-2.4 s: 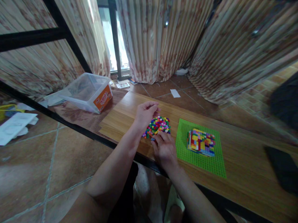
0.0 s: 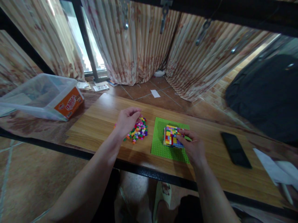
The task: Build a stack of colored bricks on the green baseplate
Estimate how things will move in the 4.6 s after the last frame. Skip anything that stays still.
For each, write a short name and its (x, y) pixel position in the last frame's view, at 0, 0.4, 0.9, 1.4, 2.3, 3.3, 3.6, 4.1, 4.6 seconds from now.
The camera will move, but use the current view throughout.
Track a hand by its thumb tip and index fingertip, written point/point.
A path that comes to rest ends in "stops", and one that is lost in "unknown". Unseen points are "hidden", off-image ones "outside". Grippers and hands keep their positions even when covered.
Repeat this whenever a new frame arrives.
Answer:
small dark brick: hidden hidden hidden hidden (121, 142) (182, 136) (178, 135) (179, 135) (181, 135)
left hand: (140, 113)/(142, 112) (141, 114)/(143, 112) (141, 113)/(142, 112) (128, 105)/(129, 104) (124, 106)/(125, 104) (135, 109)/(136, 107) stops
right hand: (177, 135)/(178, 132) (176, 135)/(179, 132) (188, 129)/(188, 130) (150, 141)/(146, 140) (122, 143)/(121, 143) (184, 137)/(182, 137) (180, 137)/(177, 136) (180, 136)/(178, 136) (181, 135)/(181, 132)

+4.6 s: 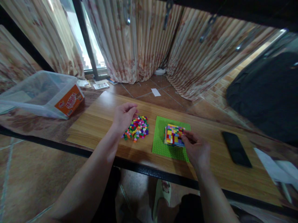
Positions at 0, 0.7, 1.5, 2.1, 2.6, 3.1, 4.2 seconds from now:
orange brick: (135, 139) (135, 139) (135, 139) (135, 139) (134, 142) (134, 142) (183, 135)
right hand: (182, 134)/(182, 131) (182, 133)/(184, 133) (179, 134)/(182, 133) (163, 137)/(160, 136) (134, 144)/(131, 140) (135, 142)/(132, 143) (184, 136)/(183, 135)

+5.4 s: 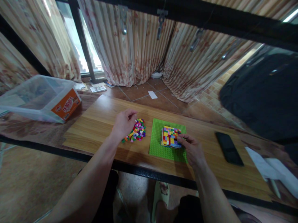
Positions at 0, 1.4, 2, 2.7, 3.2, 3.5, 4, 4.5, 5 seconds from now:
red brick: hidden (138, 140) (143, 135) (159, 129) (162, 130) (176, 129) (182, 137) (179, 137) (181, 135)
left hand: (135, 115)/(138, 114) (134, 116)/(137, 115) (140, 121)/(144, 121) (158, 131)/(161, 133) (159, 131)/(162, 134) (159, 131)/(160, 132) (161, 134)/(162, 135) stops
right hand: (178, 137)/(179, 136) (138, 141)/(136, 141) (145, 136)/(142, 135) (160, 130)/(158, 128) (165, 131)/(161, 129) (179, 131)/(175, 129) (183, 138)/(180, 138) (179, 138)/(178, 137) (180, 136)/(180, 135)

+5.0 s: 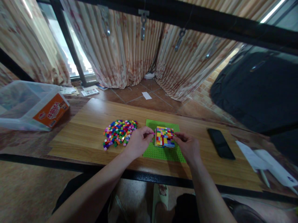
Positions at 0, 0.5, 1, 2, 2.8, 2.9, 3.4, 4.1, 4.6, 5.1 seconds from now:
pink brick: (154, 134) (155, 135) (159, 136) (175, 136) (176, 136) (175, 137) (174, 137) hidden hidden hidden
left hand: (153, 135)/(155, 137) (155, 137)/(157, 138) (160, 139)/(160, 138) (157, 139)/(159, 137) (157, 141)/(158, 139) (157, 141)/(159, 140) (158, 141)/(159, 140) (156, 146)/(156, 136) (148, 138)/(152, 133) (124, 121)/(127, 116)
right hand: (172, 135)/(173, 135) (172, 136)/(174, 134) (166, 138)/(163, 135) (176, 137)/(174, 137) (176, 137)/(175, 136) (175, 136)/(174, 136) (173, 136)/(173, 136) (174, 135)/(170, 140) (173, 130)/(172, 129) (134, 136)/(131, 134)

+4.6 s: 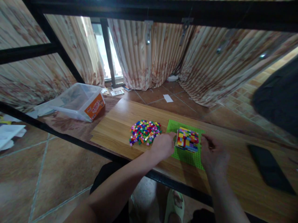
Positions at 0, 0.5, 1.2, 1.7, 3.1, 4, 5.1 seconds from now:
white brick: hidden (157, 136) (170, 134) (173, 134) (201, 141) (198, 144) (197, 141)
left hand: (172, 141)/(176, 137) (149, 121)/(152, 117) (170, 132)/(169, 138) (176, 134)/(174, 137) (173, 137)/(175, 140) (174, 138)/(175, 141) (174, 139)/(174, 141)
right hand: (202, 137)/(199, 136) (158, 137)/(154, 135) (169, 136)/(167, 136) (175, 137)/(174, 135) (203, 141)/(201, 142) (198, 143)/(196, 143) (197, 139)/(194, 140)

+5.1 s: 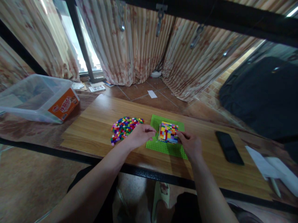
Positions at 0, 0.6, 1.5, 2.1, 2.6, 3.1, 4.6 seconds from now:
small pale brick: hidden hidden hidden hidden hidden (143, 131) (152, 128)
left hand: (156, 134)/(157, 136) (153, 129)/(154, 132) (133, 112)/(135, 114) (136, 117)/(138, 118) (134, 114)/(135, 116) (129, 126)/(135, 124) (153, 131)/(153, 131)
right hand: (177, 132)/(175, 133) (189, 127)/(184, 131) (132, 140)/(129, 133) (132, 136)/(129, 135) (131, 142)/(129, 139) (146, 134)/(141, 133) (153, 129)/(153, 128)

